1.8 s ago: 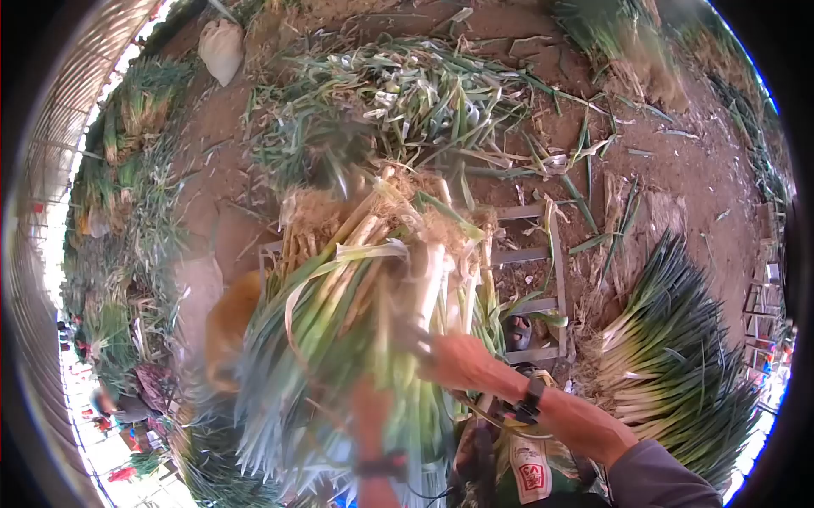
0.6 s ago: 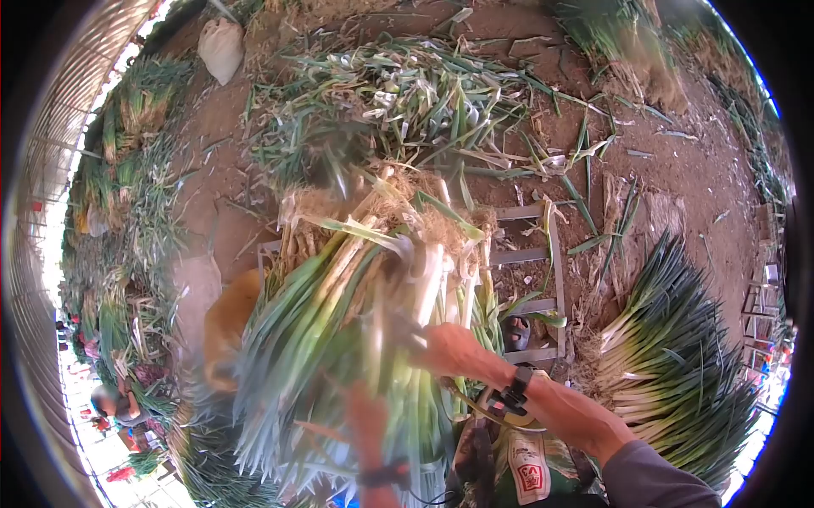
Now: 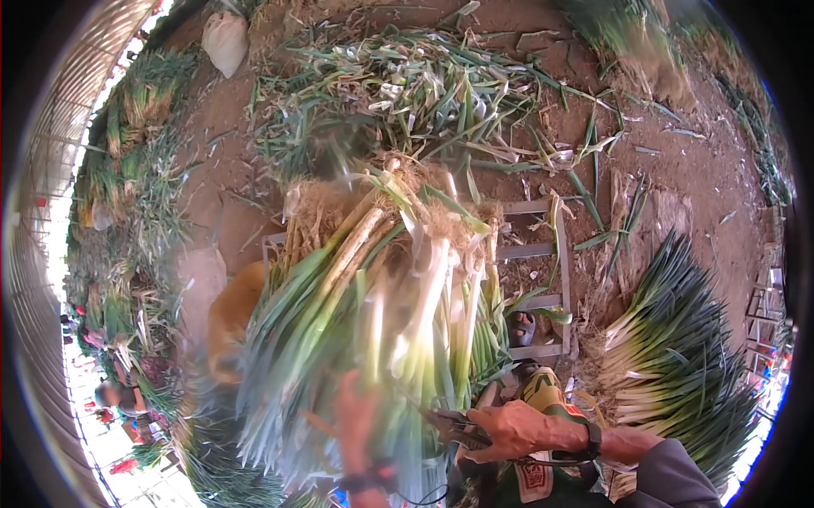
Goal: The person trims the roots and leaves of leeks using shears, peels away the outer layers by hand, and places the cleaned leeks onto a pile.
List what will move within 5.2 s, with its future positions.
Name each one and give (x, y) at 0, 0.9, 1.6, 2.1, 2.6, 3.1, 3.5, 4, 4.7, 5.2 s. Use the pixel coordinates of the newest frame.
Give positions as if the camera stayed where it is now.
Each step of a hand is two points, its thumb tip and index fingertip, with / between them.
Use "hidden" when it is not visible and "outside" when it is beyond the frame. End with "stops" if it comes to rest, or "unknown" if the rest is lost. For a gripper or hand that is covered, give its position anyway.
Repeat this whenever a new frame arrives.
dark metal shears: (452, 425) (433, 396) (434, 358) (436, 389) (408, 367) (411, 386) (423, 397) (431, 419) (412, 335) (412, 331)
leek with green leaves: (340, 287) (340, 287) (340, 287) (340, 287) (336, 287) (350, 302) (365, 314) (371, 328) (369, 318) (362, 313)
left hand: (373, 388)/(356, 374) (362, 393)/(354, 379) (389, 411)/(379, 401) (355, 378)/(346, 373) (323, 322)/(307, 311) (346, 335)/(330, 322) (371, 362)/(356, 347) (375, 377)/(356, 361) (380, 373)/(369, 353) (370, 364)/(366, 358)
right hand: (473, 456)/(478, 430) (446, 429)/(455, 396) (444, 390)/(441, 354) (454, 419)/(461, 380) (417, 399)/(429, 362) (421, 416)/(434, 385) (436, 430)/(444, 398) (445, 445)/(451, 415) (420, 356)/(411, 322) (424, 359)/(416, 320)

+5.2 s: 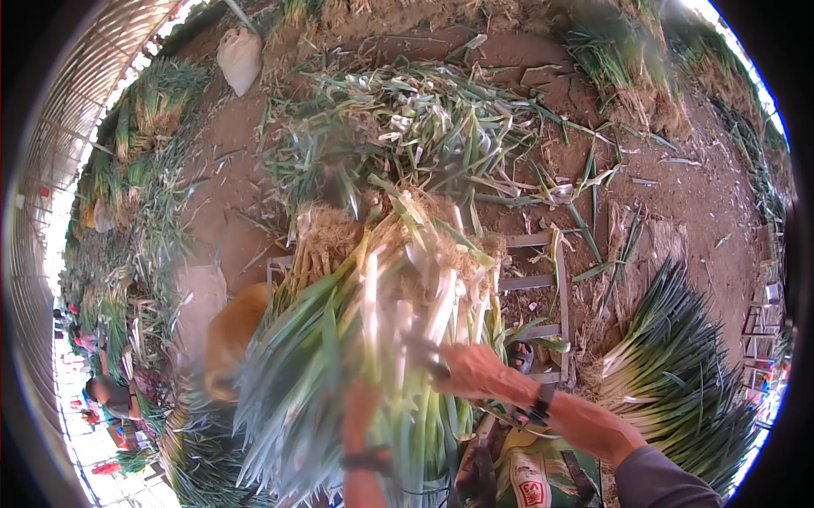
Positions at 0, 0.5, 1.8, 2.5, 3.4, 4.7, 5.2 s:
dark metal shears: (424, 354) (454, 399) (411, 400) (407, 406) (433, 439) (411, 368) (425, 352)
leek with green leaves: (370, 338) (406, 360) (392, 359) hidden hidden hidden hidden
leek with green leaves: hidden hidden (349, 310) (351, 330) (368, 347) (377, 343) (386, 341)
left hand: (375, 388)/(371, 382) (406, 419)/(397, 407) (344, 450)/(336, 450) (344, 371)/(332, 360) (358, 385)/(354, 377) (380, 380)/(374, 368) (397, 377)/(382, 368)
right hand: (435, 381)/(427, 345) (466, 430)/(473, 391) (424, 426)/(423, 392) (419, 431)/(419, 400) (448, 466)/(455, 436) (421, 391)/(428, 371) (430, 371)/(423, 333)

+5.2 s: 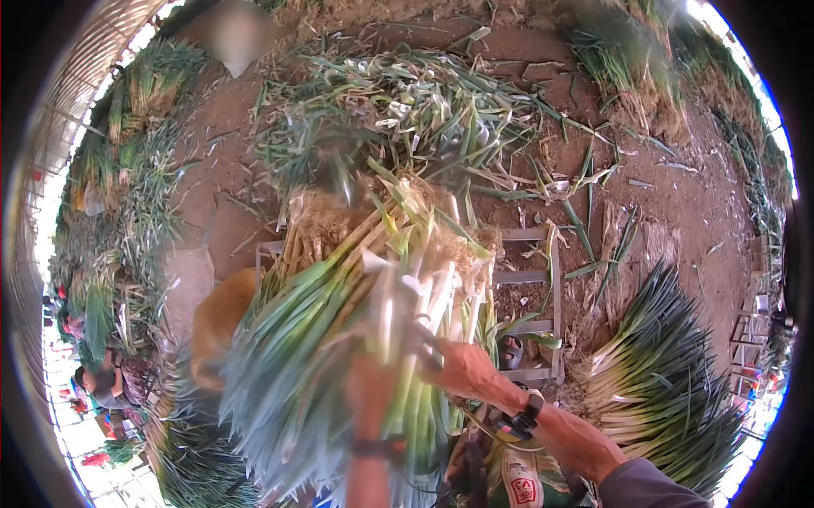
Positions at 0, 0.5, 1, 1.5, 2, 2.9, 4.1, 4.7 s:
dark metal shears: (422, 345) (444, 378) (441, 380) (431, 385) (416, 424) (407, 354) (417, 422) (432, 400)
leek with green leaves: (383, 334) (392, 353) (387, 361) hidden hidden hidden hidden hidden
leek with green leaves: hidden hidden (341, 286) (356, 284) (359, 321) (365, 344) (355, 355) (379, 368)
left hand: (390, 370)/(375, 361) (390, 405)/(379, 397) (369, 380)/(365, 378) (342, 304)/(336, 293) (350, 358)/(338, 349) (366, 399)/(355, 394) (350, 404)/(341, 395) (377, 433)/(368, 420)
right hand: (427, 366)/(420, 326) (450, 412)/(462, 381) (449, 414)/(462, 377) (437, 418)/(447, 379) (428, 444)/(424, 416) (416, 385)/(412, 356) (430, 448)/(436, 422) (441, 432)/(450, 400)

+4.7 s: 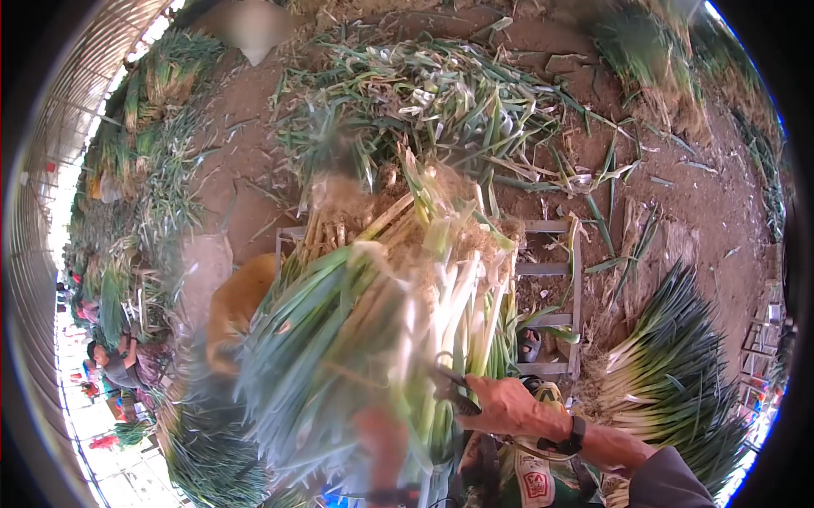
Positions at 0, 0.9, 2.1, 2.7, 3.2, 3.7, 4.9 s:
dark metal shears: (454, 390) (448, 387) (427, 419) (410, 340) (412, 334) (444, 425) (400, 421)
leek with green leaves: (401, 356) (414, 333) hidden hidden hidden hidden hidden
leek with green leaves: (337, 258) (349, 260) (358, 331) (371, 335) (371, 333) (374, 347) (379, 344)
leek with green leaves: hidden hidden hidden (354, 315) (354, 315) (354, 315) (347, 333)
left hand: (394, 421)/(386, 408) (329, 298)/(323, 280) (368, 387)/(359, 377) (376, 383)/(369, 375) (380, 378)/(367, 369) (382, 391)/(366, 378) (351, 383)/(334, 372)
right hand: (462, 423)/(472, 390) (454, 419)/(461, 380) (440, 441)/(452, 414) (419, 362)/(427, 345) (421, 357)/(432, 349) (459, 453)/(468, 420) (413, 444)/(426, 417)

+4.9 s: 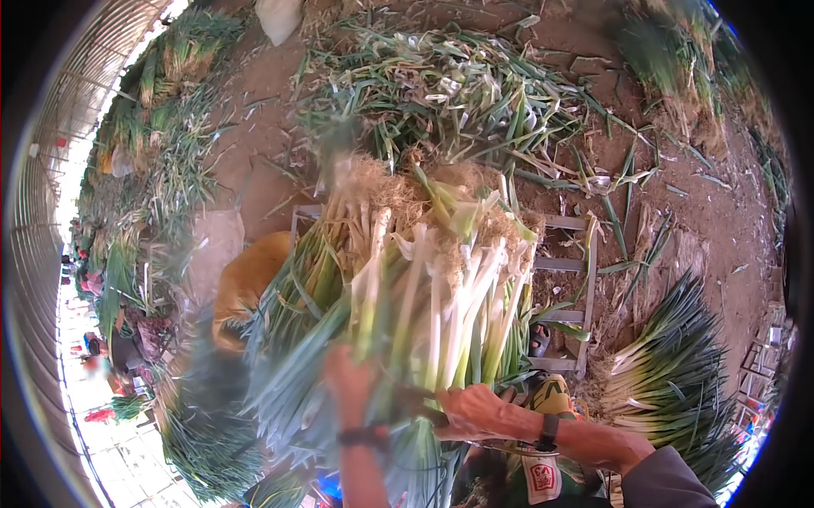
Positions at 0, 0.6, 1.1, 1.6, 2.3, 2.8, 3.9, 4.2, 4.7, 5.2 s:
dark metal shears: (420, 404) (425, 362) (418, 306) (424, 363) (489, 394) (495, 434) (516, 399) (520, 383) (516, 407) (543, 385)
leek with green leaves: (368, 311) (377, 310) (376, 312) (358, 308) (392, 333) (420, 346) hidden hidden hidden hidden
bunch of peeled leeks: hidden hidden hidden hidden hidden (376, 332) (415, 334) (440, 331) (424, 313) (437, 315)
left hand: (366, 364)/(350, 351) (371, 364)/(361, 348) (374, 364)/(363, 349) (360, 351)/(348, 341) (402, 375)/(386, 364) (391, 387)/(382, 375) (433, 385)/(418, 367) (449, 378)/(428, 361) (438, 360)/(425, 339) (449, 365)/(429, 347)
right hand: (432, 428)/(446, 401) (434, 385)/(429, 349) (427, 326)/(446, 320) (438, 390)/(425, 351) (497, 426)/(513, 395) (513, 460)/(516, 427) (519, 427)/(533, 392) (521, 414)/(536, 379) (527, 433)/(536, 400) (547, 413)/(559, 379)

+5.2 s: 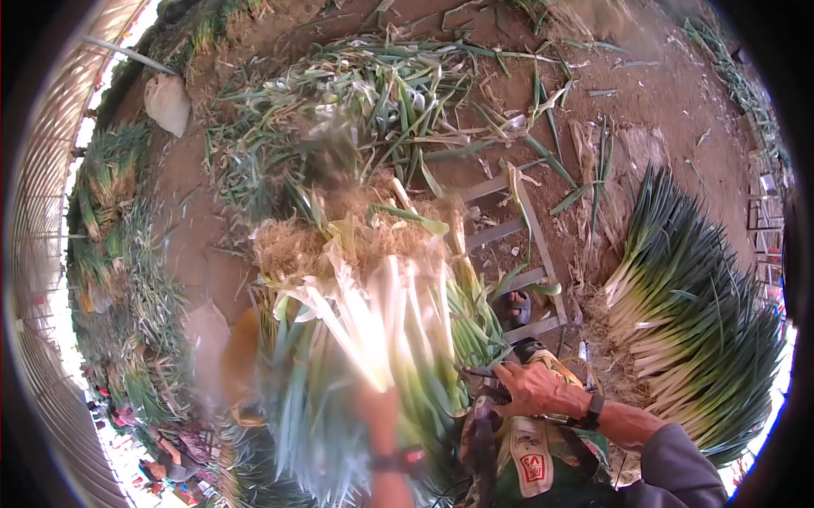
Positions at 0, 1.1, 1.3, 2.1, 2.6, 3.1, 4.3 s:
dark metal shears: (483, 384) (546, 274) (536, 270) (543, 297) hidden hidden hidden
bunch of peeled leeks: (366, 349) (362, 341) (365, 341) (361, 356) (364, 378) (370, 393) (392, 376)
left hand: (394, 389)/(371, 379) (395, 374)/(370, 360) (398, 371)/(374, 358) (385, 393)/(374, 382) (393, 457)/(379, 426) (398, 476)/(386, 442) (429, 447)/(406, 430)
right hand: (498, 409)/(501, 371) (548, 288)/(551, 293) (538, 275)/(541, 279) (550, 321)/(550, 312) (398, 387)/(384, 332) (369, 345)/(367, 330) (428, 350)/(423, 347)

